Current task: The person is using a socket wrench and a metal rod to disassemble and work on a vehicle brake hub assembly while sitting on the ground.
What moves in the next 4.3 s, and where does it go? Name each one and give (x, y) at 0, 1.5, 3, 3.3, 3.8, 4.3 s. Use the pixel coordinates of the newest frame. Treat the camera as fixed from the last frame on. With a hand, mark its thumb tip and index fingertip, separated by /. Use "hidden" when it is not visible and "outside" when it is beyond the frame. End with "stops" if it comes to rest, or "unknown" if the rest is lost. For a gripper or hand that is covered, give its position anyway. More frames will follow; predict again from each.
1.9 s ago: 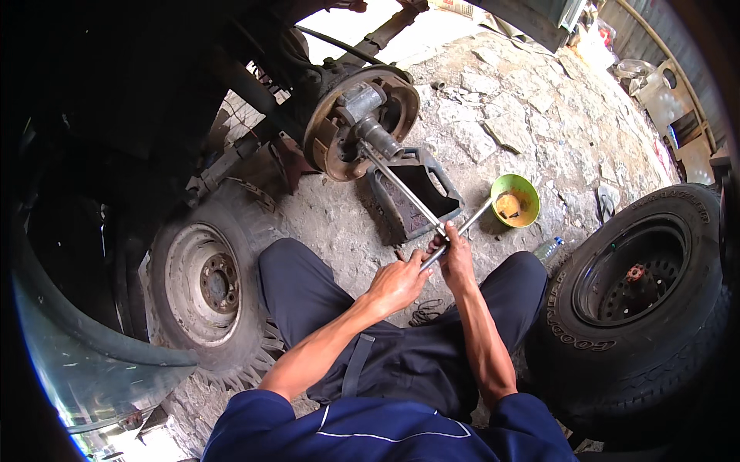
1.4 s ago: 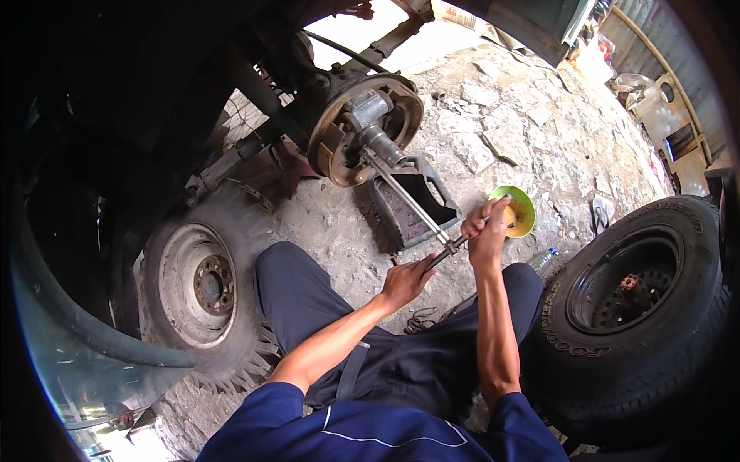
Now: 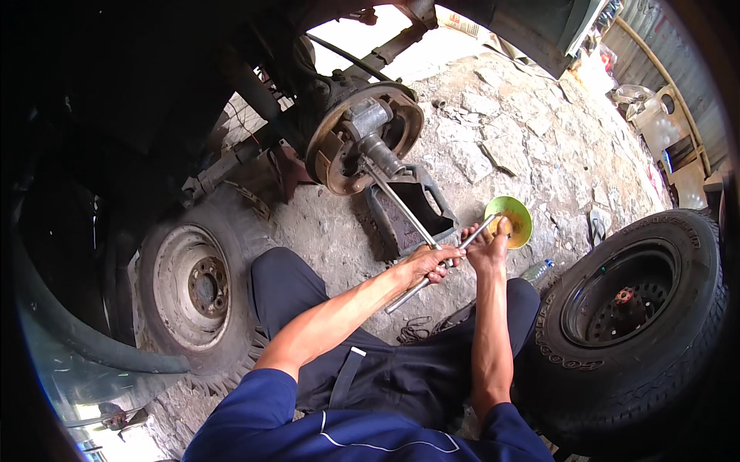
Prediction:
left hand: (460, 253)/(457, 259) (445, 230)/(447, 247) (439, 224)/(429, 241) (432, 220)/(422, 231) (439, 207)/(428, 227) (416, 195)/(411, 215)
right hand: (507, 216)/(478, 220) (499, 237)/(477, 233) (408, 296)/(409, 288) (379, 305)/(384, 300) (439, 260)/(434, 249) (492, 225)/(479, 234)

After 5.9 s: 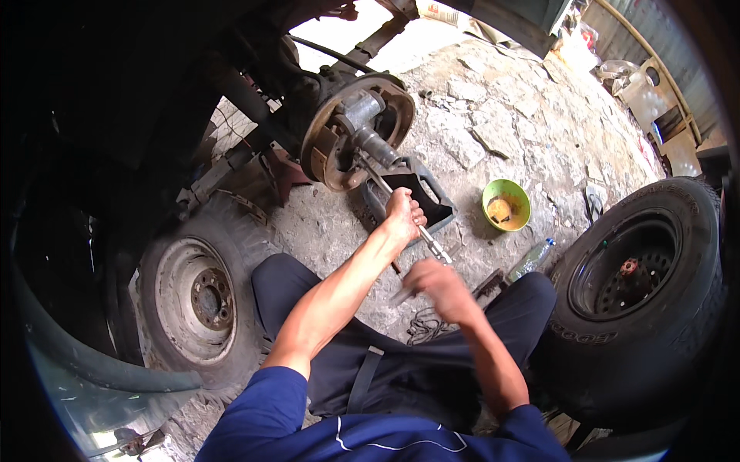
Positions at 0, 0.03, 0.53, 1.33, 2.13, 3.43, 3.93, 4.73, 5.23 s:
T-handle socket wrench: (421, 231) (418, 232) (426, 235) (420, 257) (455, 261) (424, 216) (425, 217) (424, 216) (414, 216)
left hand: (411, 189)/(403, 201) (410, 191)/(402, 202) (407, 191)/(401, 205) (410, 224)/(411, 243) (360, 153)/(359, 151) (389, 178)/(391, 177) (387, 175)/(392, 178) (404, 175)/(406, 184) (439, 217)/(450, 233)
right hand: (428, 271)/(416, 278) (406, 287)/(402, 292) (470, 230)/(459, 215) (446, 263)/(439, 269) (472, 257)/(470, 269) (445, 227)/(445, 232) (444, 222)/(432, 230) (435, 225)/(434, 220) (434, 256)/(429, 217)

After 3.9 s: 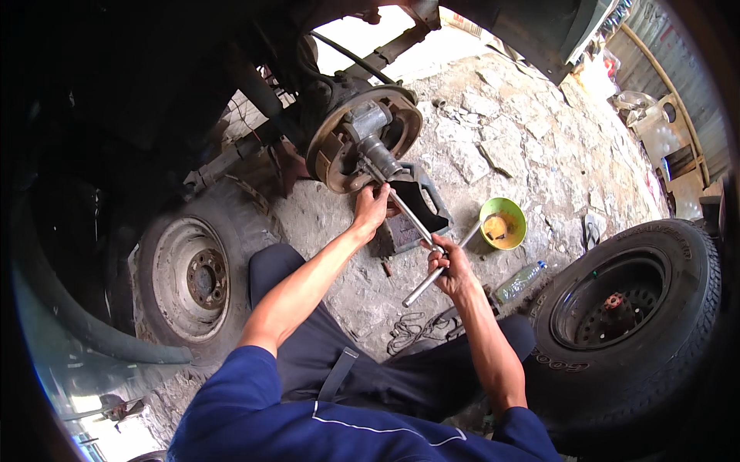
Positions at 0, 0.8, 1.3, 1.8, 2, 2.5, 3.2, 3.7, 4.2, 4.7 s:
T-handle socket wrench: (419, 226) (418, 226) (408, 225) (410, 223) (424, 224) (422, 231) (403, 241) (403, 242) (405, 234) (416, 222)
left hand: (388, 182)/(392, 185) (403, 184)/(404, 193) (432, 228)/(440, 245) (438, 241)/(441, 246) (437, 240)/(440, 245) (415, 291)/(417, 281) (418, 246)/(435, 257) (421, 249)/(429, 260) (425, 250)/(431, 263) (433, 239)/(426, 254)
right hand: (436, 234)/(424, 240) (426, 236)/(426, 231) (422, 265)/(422, 228) (460, 247)/(463, 235) (450, 232)/(431, 243) (455, 231)/(450, 232) (369, 298)/(386, 290) (358, 302)/(373, 294) (346, 316)/(359, 311) (411, 286)/(415, 282)

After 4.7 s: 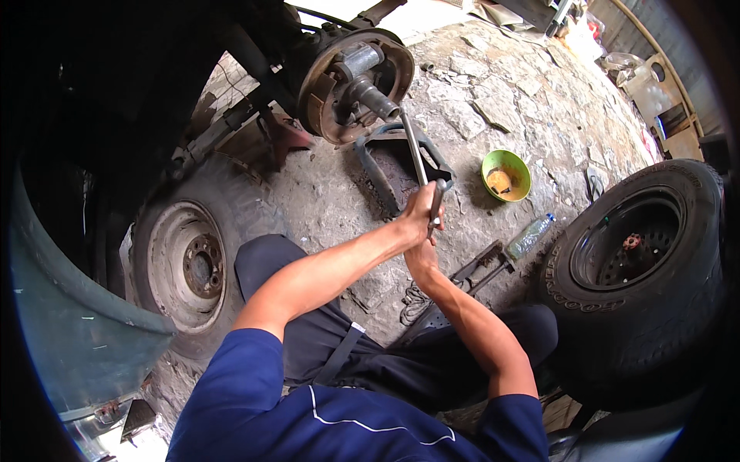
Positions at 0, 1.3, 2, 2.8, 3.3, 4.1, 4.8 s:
T-handle socket wrench: (421, 173) (413, 177) (422, 175) (431, 164) (409, 166) (448, 169) (432, 199)
left hand: (441, 184)/(436, 200) (429, 179)/(447, 201) (407, 147)/(405, 147) (409, 146)/(408, 142) (408, 154)/(414, 178) (355, 108)/(363, 107) (364, 100)/(368, 104)
right hand: (421, 246)/(425, 242) (452, 190)/(434, 184) (474, 178)/(438, 183) (459, 162)/(444, 172) (437, 200)/(422, 174) (469, 191)/(472, 187) (460, 219)/(449, 203)

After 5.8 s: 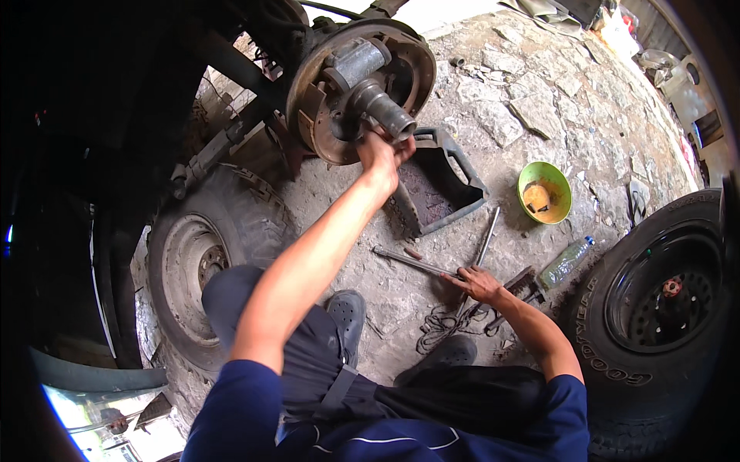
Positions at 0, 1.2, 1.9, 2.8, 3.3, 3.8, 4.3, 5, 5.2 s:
T-handle socket wrench: (439, 273) (416, 261) stops
left hand: (381, 128)/(397, 131) (343, 193)/(325, 191) (356, 196)/(337, 184) (350, 136)/(352, 111) (341, 137)/(338, 112) (345, 154)/(343, 135) (352, 145)/(354, 135) (349, 139)/(348, 136) (351, 136)/(349, 129)
right hand: (465, 286)/(444, 275) (364, 130)/(374, 126) (361, 121)/(366, 114) (359, 129)/(355, 119) (370, 122)/(378, 117) (360, 133)/(370, 111) (364, 121)/(360, 120) (362, 121)/(369, 119) (361, 124)/(370, 113)

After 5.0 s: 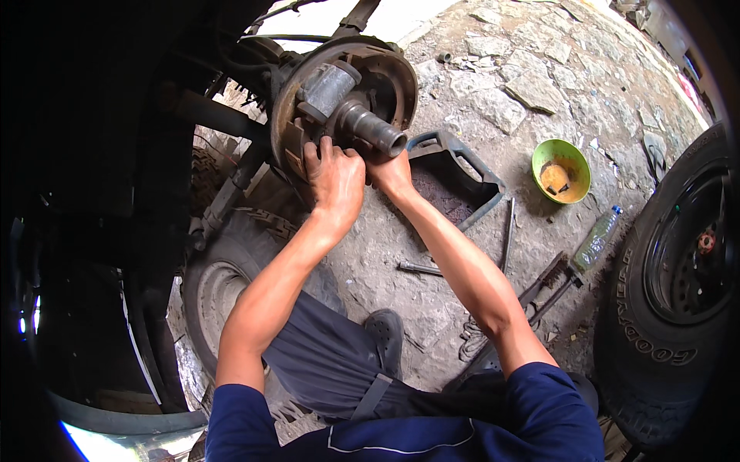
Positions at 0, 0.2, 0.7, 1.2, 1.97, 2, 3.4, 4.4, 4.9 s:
T-handle socket wrench: (441, 273) (441, 273) (441, 273) (441, 273) (441, 273) (441, 273) (473, 278) (466, 284) (484, 232)
small metal bolt: hidden hidden hidden (392, 162) (562, 170) (560, 172) (551, 181) stops
left hand: (347, 165)/(346, 163) (348, 162)/(345, 156) (347, 163)/(346, 157) (382, 184)/(376, 170) (460, 223)/(461, 195) (457, 222)/(458, 195) (440, 211)/(437, 210) (474, 255)/(464, 231) (546, 219)/(533, 200)
right hand: (356, 144)/(364, 140) (356, 148)/(364, 134) (366, 157)/(371, 139) (395, 162)/(398, 155) (550, 168)/(554, 166) (554, 171)/(559, 168) (496, 285)/(501, 267) (485, 294)/(496, 286) (500, 245)/(499, 233)

